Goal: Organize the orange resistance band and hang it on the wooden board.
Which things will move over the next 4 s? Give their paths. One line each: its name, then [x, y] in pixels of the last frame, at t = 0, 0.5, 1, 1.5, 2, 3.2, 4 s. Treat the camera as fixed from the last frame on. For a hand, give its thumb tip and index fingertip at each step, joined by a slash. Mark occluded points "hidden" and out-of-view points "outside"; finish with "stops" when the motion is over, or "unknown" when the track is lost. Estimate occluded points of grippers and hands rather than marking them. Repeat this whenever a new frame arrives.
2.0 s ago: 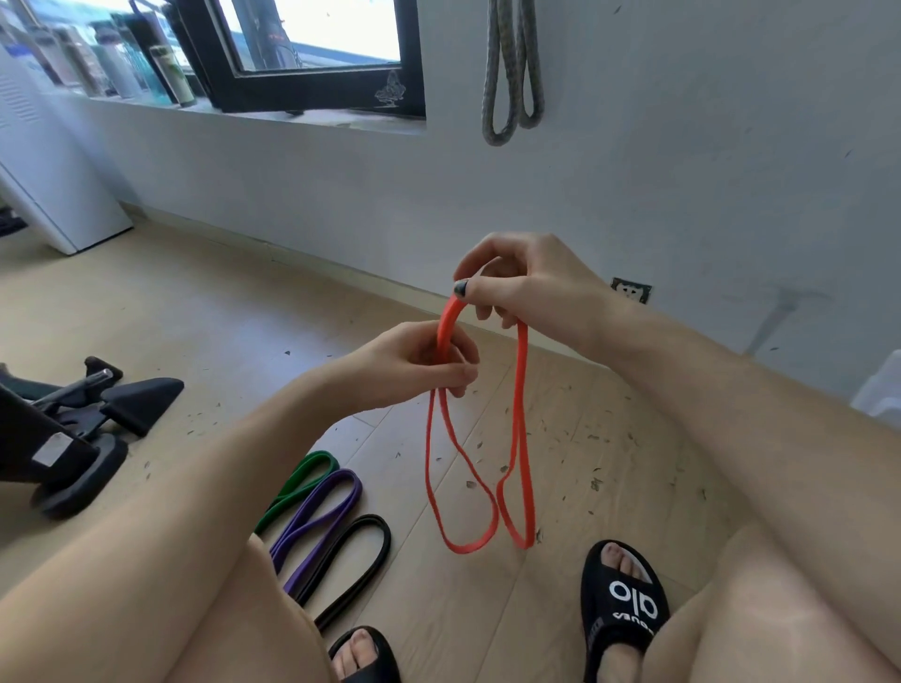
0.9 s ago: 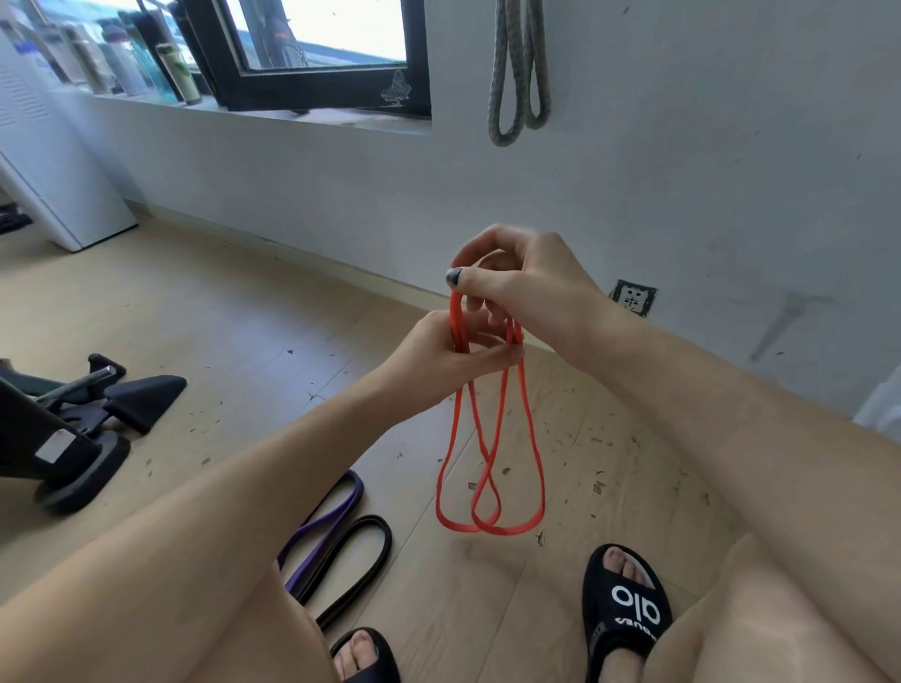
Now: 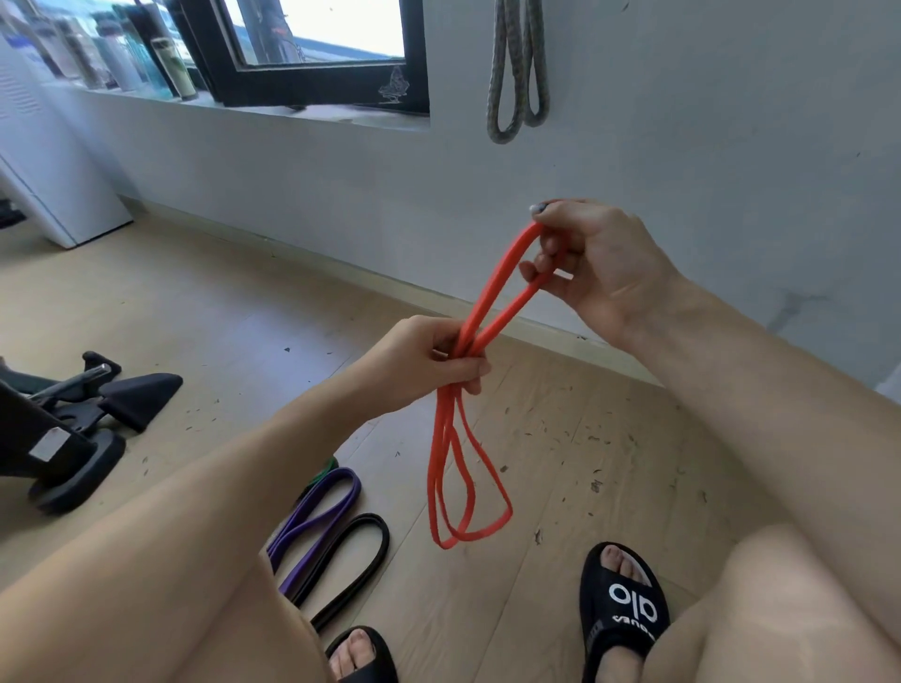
orange resistance band: [453, 387] [444, 376] [453, 386] [455, 358] [445, 357] [452, 335] [492, 300]
left hand: [481, 365]/[480, 366] [466, 352]/[462, 358] [460, 370]/[465, 376] [458, 373]/[459, 373] [458, 387]/[453, 379] [449, 381]/[455, 379] [449, 318]/[456, 315]
right hand: [531, 217]/[529, 217] [569, 287]/[562, 282] [442, 329]/[447, 348] [466, 367]/[459, 365] [446, 324]/[462, 347] [473, 288]/[482, 313] [536, 313]/[534, 317]

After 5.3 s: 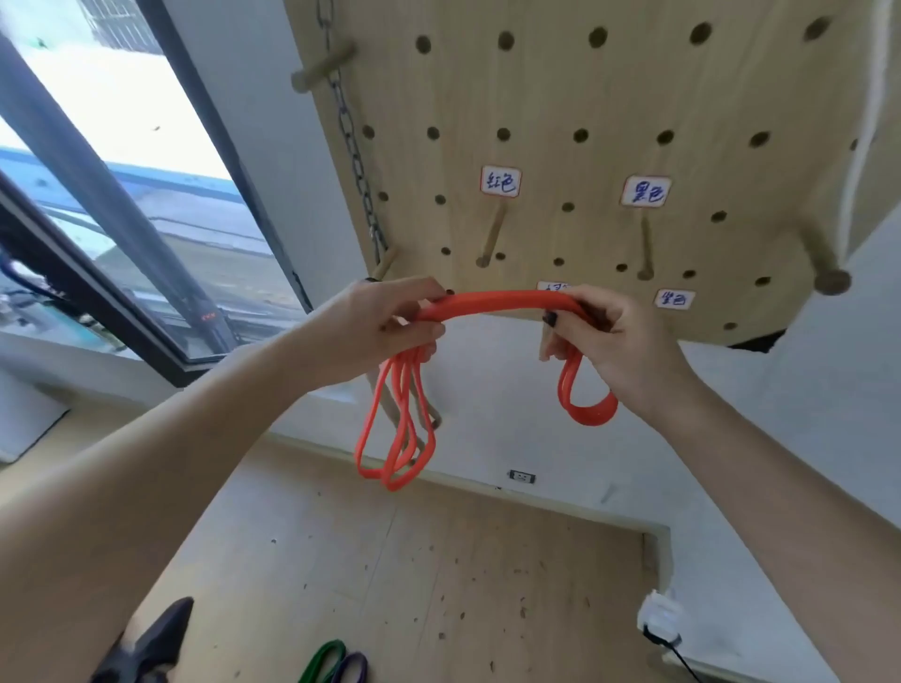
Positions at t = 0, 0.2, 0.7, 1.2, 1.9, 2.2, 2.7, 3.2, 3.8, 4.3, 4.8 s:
orange resistance band: [493, 301] [504, 251] [498, 197] [492, 209] [509, 213] stops
left hand: [437, 331]/[444, 322] [454, 269]/[454, 272] [466, 208]/[465, 204] [463, 208]/[463, 200] [468, 225]/[476, 190] [473, 219]/[491, 193] [473, 239]/[493, 199] [464, 204]/[489, 179] [485, 219]/[485, 188] [474, 177]/[479, 183] [482, 210]/[487, 182]
right hand: [554, 314]/[541, 322] [567, 273]/[554, 277] [550, 237]/[539, 238] [523, 253]/[509, 257] [518, 248]/[524, 251] [510, 239]/[546, 213] [524, 225]/[523, 217] [521, 231]/[524, 228] [505, 249]/[519, 238] [525, 232]/[529, 237] [505, 238]/[531, 235]

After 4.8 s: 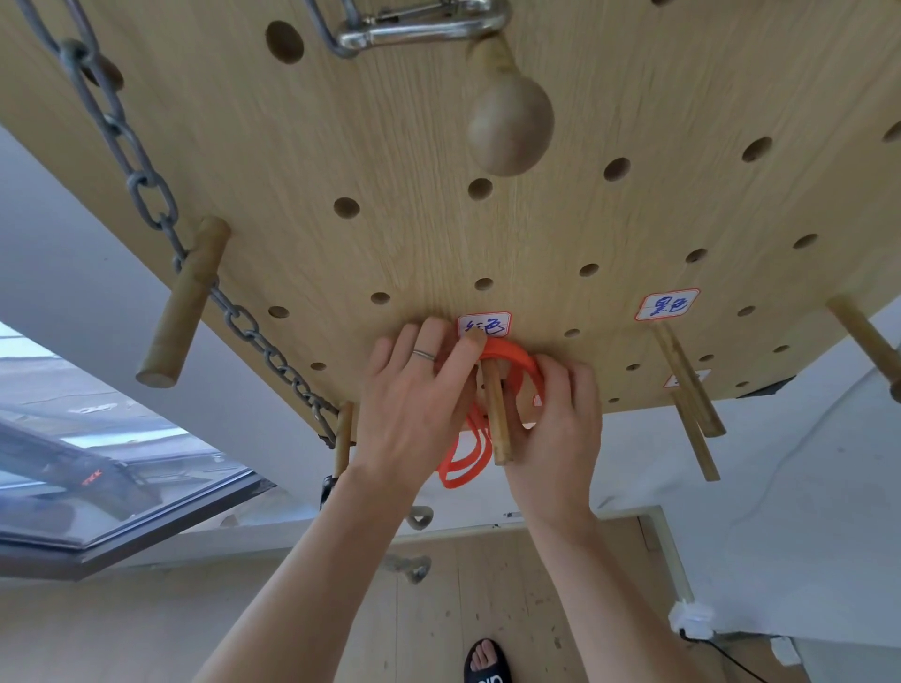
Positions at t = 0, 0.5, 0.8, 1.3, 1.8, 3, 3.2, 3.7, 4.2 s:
orange resistance band: [501, 348] [497, 346] [496, 340] [496, 340] [493, 346] [483, 349] stops
left hand: [462, 356]/[466, 330] [465, 348]/[461, 339] [467, 339]/[468, 337] [467, 343]/[471, 334] [463, 399]/[437, 378] [475, 470]/[480, 456] [476, 463]/[480, 453] [495, 440]/[487, 443] [487, 431]/[491, 440]
right hand: [501, 385]/[527, 364] [532, 361]/[523, 348] [531, 355]/[519, 342] [516, 362]/[516, 342] [523, 419]/[547, 413] [513, 424]/[513, 424] [516, 424]/[510, 428] [510, 457]/[508, 436] [523, 436]/[514, 426]

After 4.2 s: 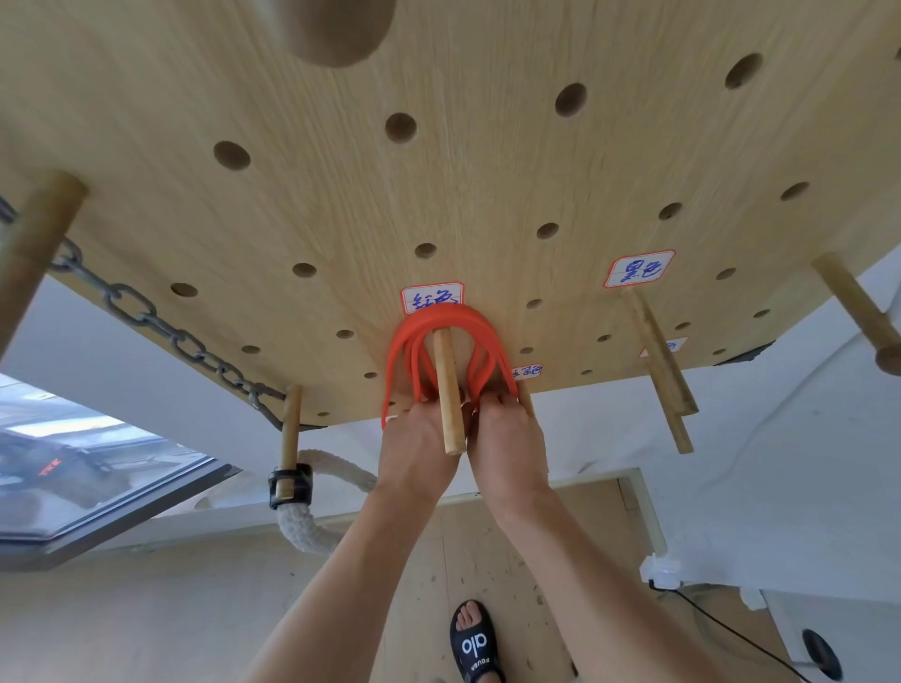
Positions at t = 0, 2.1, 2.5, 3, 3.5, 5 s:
left hand: [453, 410]/[458, 419] [449, 421]/[456, 419] [425, 448]/[425, 432] [416, 389]/[391, 389] [414, 376]/[380, 381] [396, 401]/[386, 398]
right hand: [491, 414]/[482, 404] [475, 413]/[463, 391] [473, 410]/[483, 390] [446, 404]/[445, 389] [434, 377]/[435, 391] [425, 382]/[429, 390]

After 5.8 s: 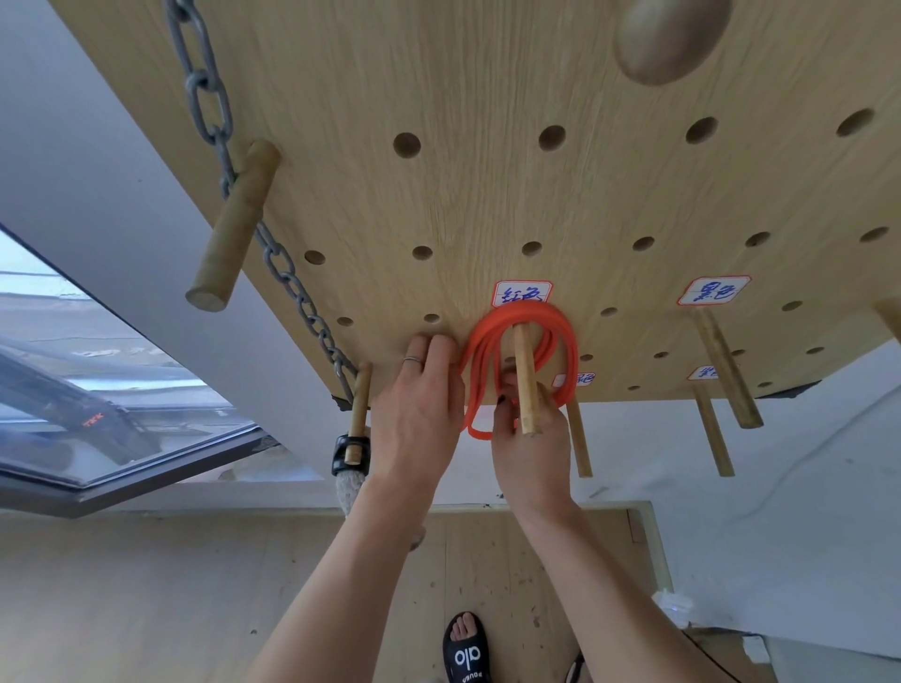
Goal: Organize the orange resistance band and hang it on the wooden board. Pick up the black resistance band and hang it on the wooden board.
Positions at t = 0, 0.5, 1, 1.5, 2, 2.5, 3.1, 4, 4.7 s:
orange resistance band: [520, 317] [525, 316] [526, 316] [523, 321] [512, 319] [505, 316] [477, 326] stops
left hand: [448, 365]/[445, 366] [475, 350]/[477, 323] [497, 321]/[500, 303] [493, 331]/[509, 305] [476, 342]/[486, 316] [458, 369]/[479, 325] [414, 609]/[417, 572] outside outside
right hand: [507, 401]/[501, 391] [515, 409]/[502, 397] [554, 340]/[562, 340] [552, 338]/[561, 330] [549, 341]/[561, 334] [570, 390]/[582, 377] [468, 593]/[465, 580] outside outside

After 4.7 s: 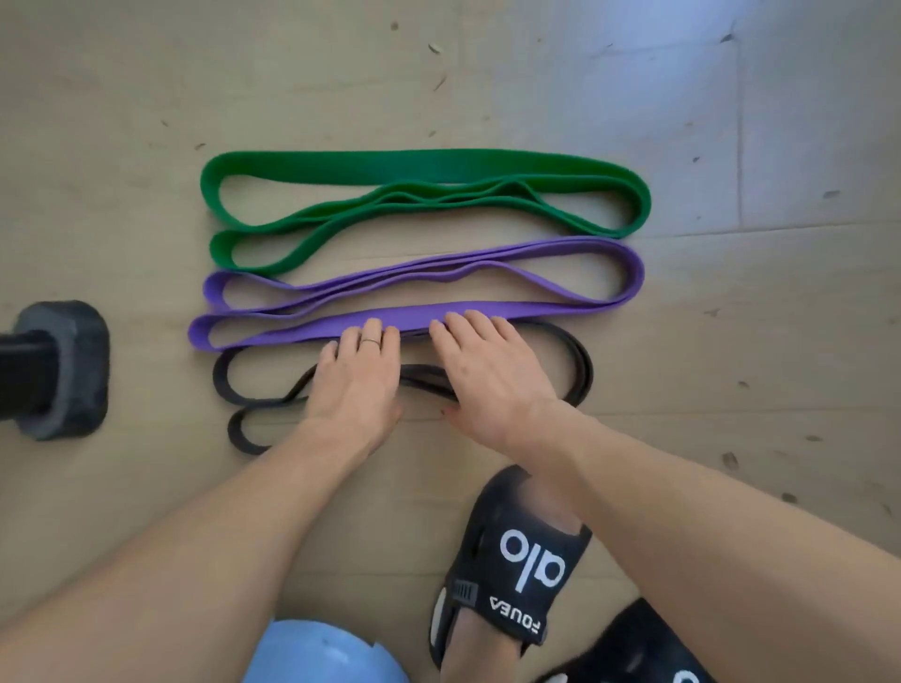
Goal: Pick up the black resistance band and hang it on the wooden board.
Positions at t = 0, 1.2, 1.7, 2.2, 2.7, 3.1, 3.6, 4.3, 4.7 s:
black resistance band: [411, 377] [436, 395] hidden hidden hidden hidden hidden hidden hidden
left hand: [390, 399]/[385, 336] [412, 411]/[407, 384] unknown
right hand: [449, 391]/[438, 320] [482, 384]/[465, 368] unknown

